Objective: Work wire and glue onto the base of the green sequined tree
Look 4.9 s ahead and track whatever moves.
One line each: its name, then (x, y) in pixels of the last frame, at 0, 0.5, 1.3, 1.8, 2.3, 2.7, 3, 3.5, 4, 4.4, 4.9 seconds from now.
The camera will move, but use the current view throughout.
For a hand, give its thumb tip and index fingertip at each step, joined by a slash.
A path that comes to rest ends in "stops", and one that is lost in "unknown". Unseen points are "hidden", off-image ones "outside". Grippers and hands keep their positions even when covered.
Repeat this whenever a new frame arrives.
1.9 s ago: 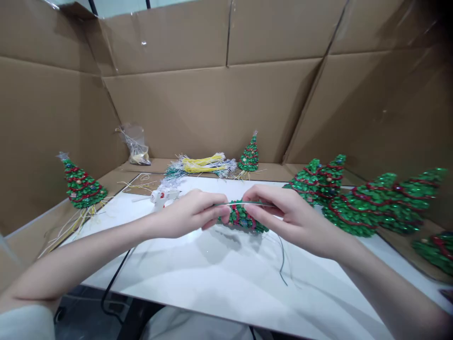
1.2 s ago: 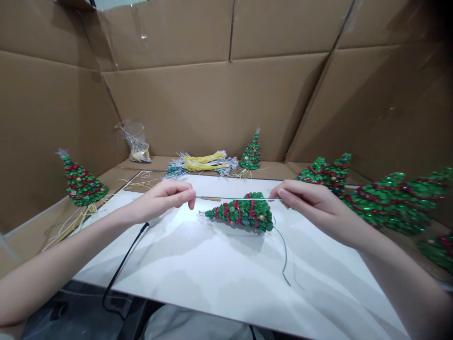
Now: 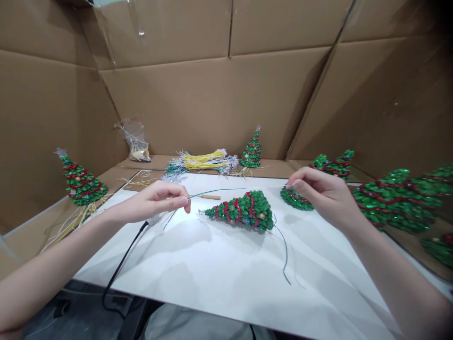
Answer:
thin green wire: (219, 190) (225, 201) (224, 202) (223, 198) (224, 201) (225, 202) (228, 214) (221, 182) (213, 173) (198, 161) (189, 153)
left hand: (188, 201)/(186, 213) (189, 223)/(183, 228) (186, 222)/(181, 227) (183, 213)/(178, 219) (183, 216)/(179, 222) (186, 219)/(181, 225) (181, 246)/(179, 247) (176, 212)/(172, 206) (171, 190)/(168, 192) (146, 153)/(142, 180) (171, 140)/(167, 164)
right hand: (289, 179)/(291, 190) (290, 179)/(294, 188) (290, 182)/(293, 189) (283, 187)/(288, 193) (289, 185)/(294, 192) (292, 181)/(297, 190) (296, 176)/(299, 185) (288, 181)/(289, 186) (280, 186)/(284, 192) (271, 191)/(274, 199) (271, 191)/(270, 199)

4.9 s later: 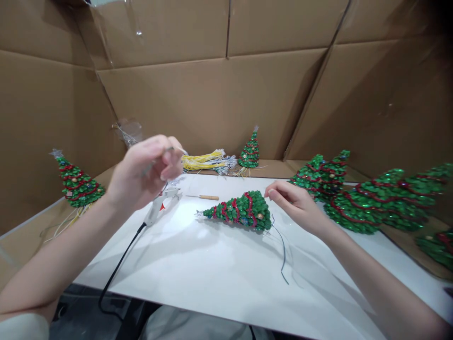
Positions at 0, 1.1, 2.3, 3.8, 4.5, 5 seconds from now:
thin green wire: (185, 154) (189, 228) (159, 243) (149, 253) (149, 254) (145, 254)
left hand: (168, 141)/(164, 165) (201, 206)/(204, 210) (198, 212)/(201, 214) (198, 221)/(200, 223) (198, 223)/(201, 224) (200, 228)/(203, 230)
right hand: (268, 191)/(268, 199) (254, 197)/(250, 191) (257, 220)/(250, 200) (260, 230)/(249, 193) (260, 215)/(250, 191) (261, 229)/(253, 194)

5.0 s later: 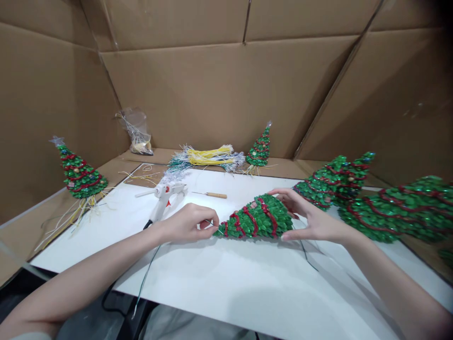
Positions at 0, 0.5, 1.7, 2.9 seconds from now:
thin green wire: (154, 255) (153, 256) (151, 256) (163, 257)
left hand: (212, 229)/(214, 232) (211, 221)/(212, 223) (211, 221)/(213, 224) (214, 217)/(218, 217)
right hand: (279, 234)/(269, 196) (275, 232)/(270, 194) (274, 233)/(270, 195) (278, 220)/(290, 218)

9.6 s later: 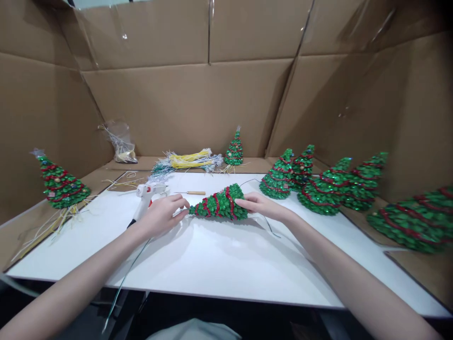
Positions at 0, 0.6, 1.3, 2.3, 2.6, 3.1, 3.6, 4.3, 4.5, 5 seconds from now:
thin green wire: (139, 255) (142, 254) (141, 257) (147, 255) (146, 256) (146, 255) (146, 253) (147, 255) (149, 255) (150, 252)

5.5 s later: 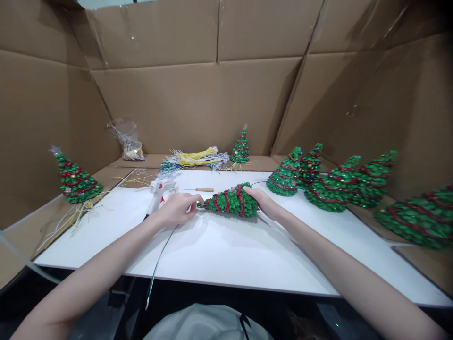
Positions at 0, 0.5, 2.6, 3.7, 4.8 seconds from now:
thin green wire: (162, 250) (160, 241) hidden hidden hidden
left hand: (195, 209)/(201, 207) (199, 204)/(202, 209) (197, 207)/(197, 210) (193, 210)/(196, 214) (194, 211)/(198, 214)

